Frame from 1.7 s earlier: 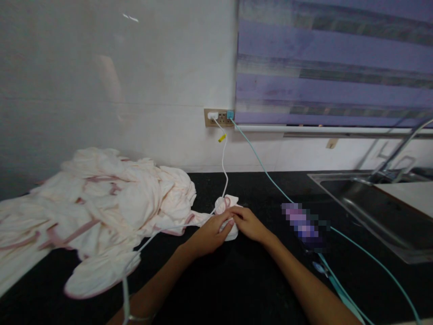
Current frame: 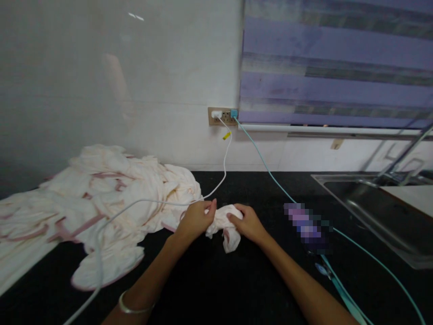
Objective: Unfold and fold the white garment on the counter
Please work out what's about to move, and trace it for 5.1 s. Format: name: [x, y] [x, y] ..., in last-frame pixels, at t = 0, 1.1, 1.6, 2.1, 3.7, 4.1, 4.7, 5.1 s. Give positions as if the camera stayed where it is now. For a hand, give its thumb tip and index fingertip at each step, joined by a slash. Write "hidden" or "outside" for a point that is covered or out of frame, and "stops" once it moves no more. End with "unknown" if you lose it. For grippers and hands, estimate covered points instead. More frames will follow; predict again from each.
white garment with pink trim: [220, 221] [214, 211] [221, 213] [221, 223] [222, 222] [222, 224] [229, 218] [230, 224]
left hand: [216, 201]/[213, 218] [232, 210]/[235, 211] [228, 220]/[222, 217] [231, 216]/[225, 221] [223, 201]/[225, 204] [220, 199]/[223, 203] [220, 218]/[219, 219] [220, 215]/[218, 222]
right hand: [229, 216]/[226, 214] [226, 217]/[234, 228] [250, 196]/[248, 198] [242, 202]/[245, 216] [229, 215]/[230, 207] [231, 211]/[233, 209] [243, 199]/[246, 200] [241, 202]/[241, 202]

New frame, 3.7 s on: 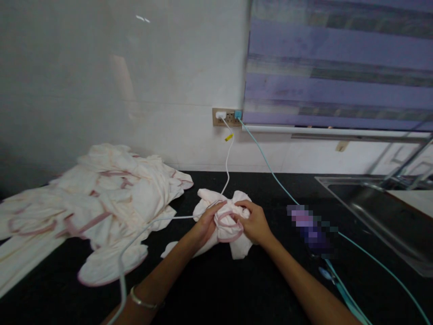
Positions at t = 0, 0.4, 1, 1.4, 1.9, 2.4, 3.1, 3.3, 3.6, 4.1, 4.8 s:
white garment with pink trim: [225, 223] [225, 224] [231, 219] [233, 224] [228, 216] [227, 218] [230, 217] [229, 218] [235, 219] stops
left hand: [226, 202]/[228, 204] [224, 199]/[226, 204] [223, 218]/[222, 220] [223, 216]/[220, 222] [217, 198]/[221, 205] [199, 191]/[205, 192] [216, 209]/[211, 203] [216, 208]/[215, 208] [219, 209]/[219, 206] [234, 221]/[230, 201] [239, 230]/[234, 207]
right hand: [232, 215]/[233, 207] [233, 212]/[236, 210] [246, 200]/[248, 201] [244, 203]/[244, 203] [256, 193]/[253, 198] [272, 189]/[268, 200] [233, 221]/[234, 206] [238, 215]/[236, 212] [264, 197]/[262, 194] [253, 201]/[255, 194] [241, 218]/[243, 212]

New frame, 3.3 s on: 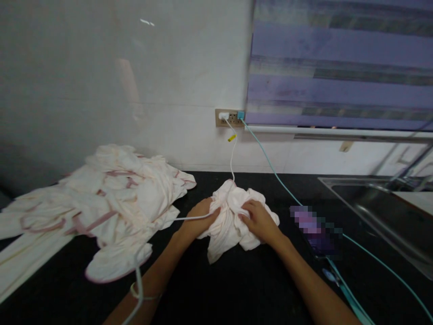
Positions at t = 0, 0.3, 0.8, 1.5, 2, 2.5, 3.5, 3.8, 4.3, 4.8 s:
white garment with pink trim: [231, 218] [237, 218] [238, 218] [240, 217] [241, 214] [241, 211] [235, 210] [232, 209] [237, 212] [237, 213]
left hand: [219, 208]/[217, 208] [222, 209]/[221, 206] [236, 221]/[233, 201] [241, 230]/[237, 207] [246, 230]/[238, 202] [234, 217]/[236, 215] [215, 191]/[215, 203] [204, 184]/[204, 192] [238, 232]/[236, 233] [259, 260]/[261, 252]
right hand: [241, 215]/[239, 212] [266, 197]/[264, 194] [256, 201]/[257, 194] [244, 218]/[246, 213] [253, 205]/[250, 200] [261, 192]/[263, 194] [255, 210]/[253, 201] [261, 201]/[259, 199] [264, 200]/[263, 198] [268, 199]/[269, 190]

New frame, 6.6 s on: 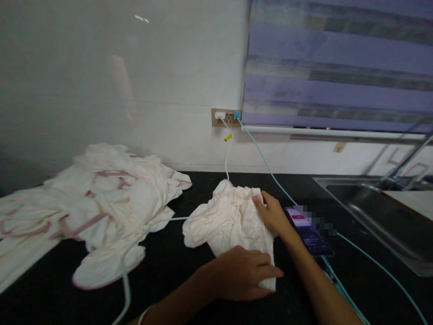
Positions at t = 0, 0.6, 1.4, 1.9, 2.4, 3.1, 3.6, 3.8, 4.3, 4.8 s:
white garment with pink trim: [233, 223] [233, 222] [235, 221] [244, 223] [247, 230] [240, 230] [241, 228] [241, 227] stops
left hand: [273, 298]/[281, 277] [261, 286]/[279, 276] [268, 287]/[277, 280] [297, 293]/[304, 282] [282, 235]/[279, 235] [228, 201]/[225, 200] [225, 196]/[217, 197] [228, 199]/[223, 196] [225, 193]/[220, 189] [225, 194]/[217, 187]
right hand: [255, 198]/[254, 201] [259, 195]/[259, 200] [265, 197]/[266, 201] [274, 197]/[275, 203] [282, 196]/[280, 198] [274, 198]/[275, 198] [276, 193]/[277, 194] [280, 191]/[281, 192] [277, 192]/[278, 196] [275, 193]/[277, 194]

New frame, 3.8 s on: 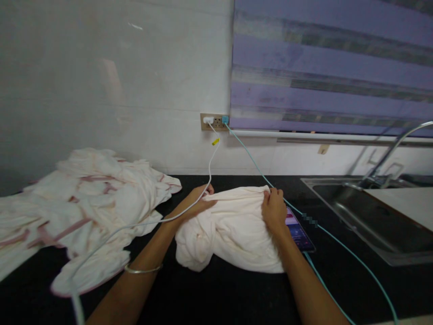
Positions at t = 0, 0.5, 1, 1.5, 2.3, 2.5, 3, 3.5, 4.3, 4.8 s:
white garment with pink trim: [229, 228] [226, 226] [226, 227] [223, 229] [222, 232] [221, 230] [214, 236] [213, 231] stops
left hand: [216, 202]/[211, 199] [211, 195]/[207, 191] [212, 196]/[205, 189] [213, 189]/[212, 196] [208, 208]/[207, 207] [209, 198]/[211, 193] [199, 212]/[191, 210] [198, 184]/[195, 188] [195, 195]/[192, 193] [196, 194]/[193, 191]
right hand: [266, 192]/[268, 193] [264, 193]/[266, 197] [263, 194]/[264, 195] [246, 205]/[248, 199] [247, 202]/[249, 199] [252, 200]/[250, 201] [252, 201]/[252, 200] [241, 203]/[246, 195] [263, 209]/[261, 205] [259, 207]/[256, 208]

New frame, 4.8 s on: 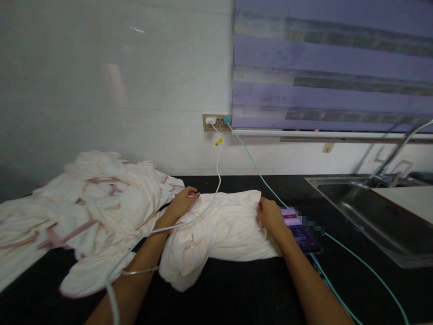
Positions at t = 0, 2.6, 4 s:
white garment with pink trim: [218, 231] [217, 226] [211, 222]
left hand: [199, 194]/[197, 192] [195, 189]/[182, 193] [162, 175]/[156, 180]
right hand: [263, 208]/[260, 208] [255, 202]/[261, 192] [254, 203]/[263, 193]

